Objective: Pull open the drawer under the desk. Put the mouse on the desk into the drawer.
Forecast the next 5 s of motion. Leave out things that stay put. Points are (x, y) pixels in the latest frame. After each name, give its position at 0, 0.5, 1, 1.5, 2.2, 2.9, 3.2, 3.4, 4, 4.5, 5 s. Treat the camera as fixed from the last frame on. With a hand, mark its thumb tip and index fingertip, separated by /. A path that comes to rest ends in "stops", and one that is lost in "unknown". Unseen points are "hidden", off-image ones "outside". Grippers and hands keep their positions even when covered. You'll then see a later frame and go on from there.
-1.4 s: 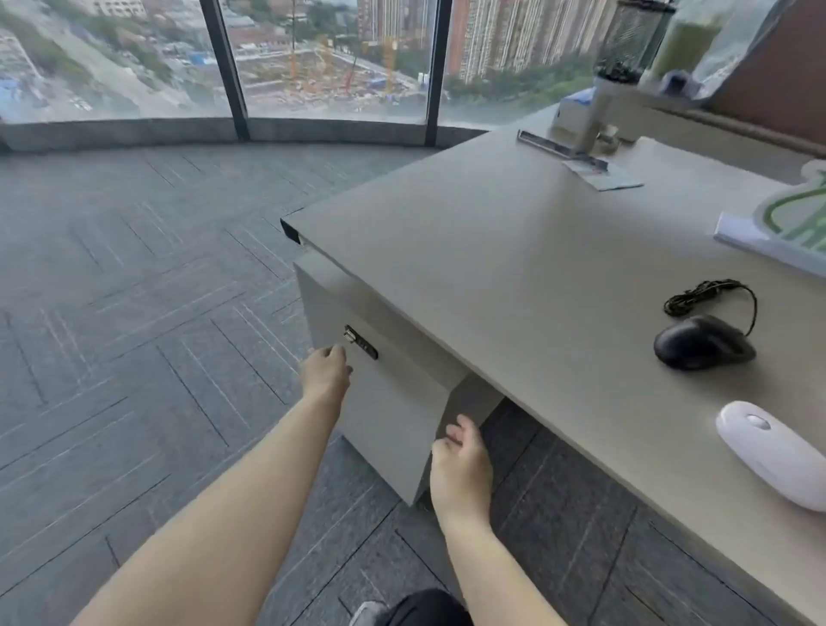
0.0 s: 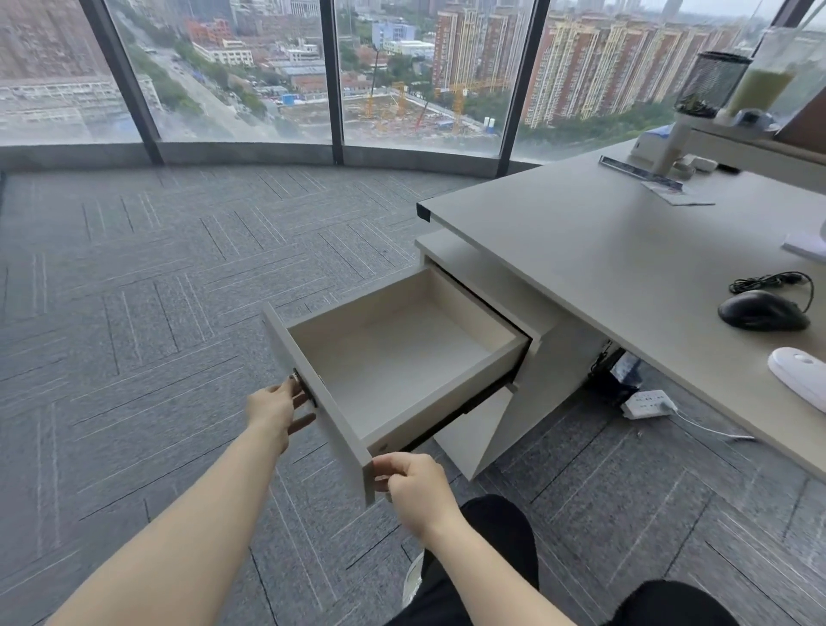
beige desk drawer: (394, 368) (407, 348) stops
black wired mouse: (761, 311) (761, 311) (775, 313) (738, 233) (393, 311) (388, 366) stops
white wireless mouse: (800, 377) (800, 377) (818, 375) outside (455, 316) (448, 349) (445, 360) (444, 368) stops
white wireless mouse: hidden outside outside outside outside outside outside outside outside (818, 287) (410, 269)
black wired mouse: hidden outside outside outside outside outside outside outside outside outside (592, 224)
left hand: (293, 379)/(300, 384) (503, 300)/(515, 290) (780, 329)/(764, 290) (757, 243)/(728, 215) (406, 312)/(382, 298) (392, 329)/(372, 328) (521, 264)/(522, 260) (723, 295)/(723, 294) outside outside/(815, 264) (423, 279)/(395, 256)
right hand: (396, 484)/(360, 473) (664, 355)/(648, 328) (800, 389)/(824, 349) (818, 350)/outside (446, 325)/(461, 302) (437, 343)/(439, 323) (586, 271)/(571, 261) outside outside outside (580, 215)/(595, 185)

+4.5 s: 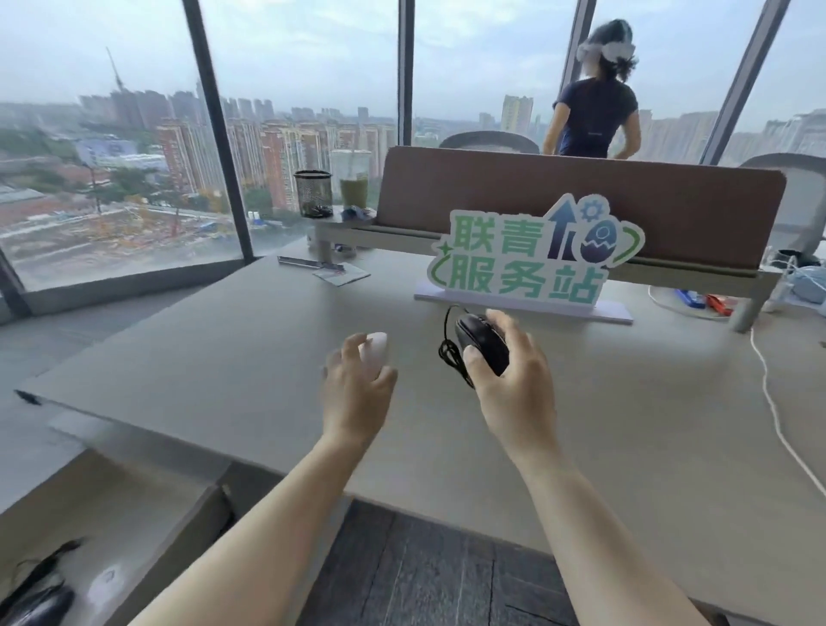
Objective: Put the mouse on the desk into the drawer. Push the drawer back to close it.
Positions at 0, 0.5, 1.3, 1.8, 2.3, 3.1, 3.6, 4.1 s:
beige desk drawer: (103, 542) (103, 542) (103, 542) (103, 542) outside (116, 511) (145, 486) (135, 483)
white wireless mouse: (373, 355) outside outside outside outside outside hidden hidden
black wired mouse: (481, 345) (53, 422) outside outside outside outside hidden hidden
left hand: (384, 369)/(365, 338) outside outside outside outside (31, 568)/(70, 551) (111, 497)/(144, 484) (120, 498)/(153, 489)
right hand: (469, 349)/(483, 314) (48, 413)/(70, 369) outside/(53, 591) outside outside (134, 583)/(200, 538) (200, 505)/(251, 485) (206, 503)/(234, 491)

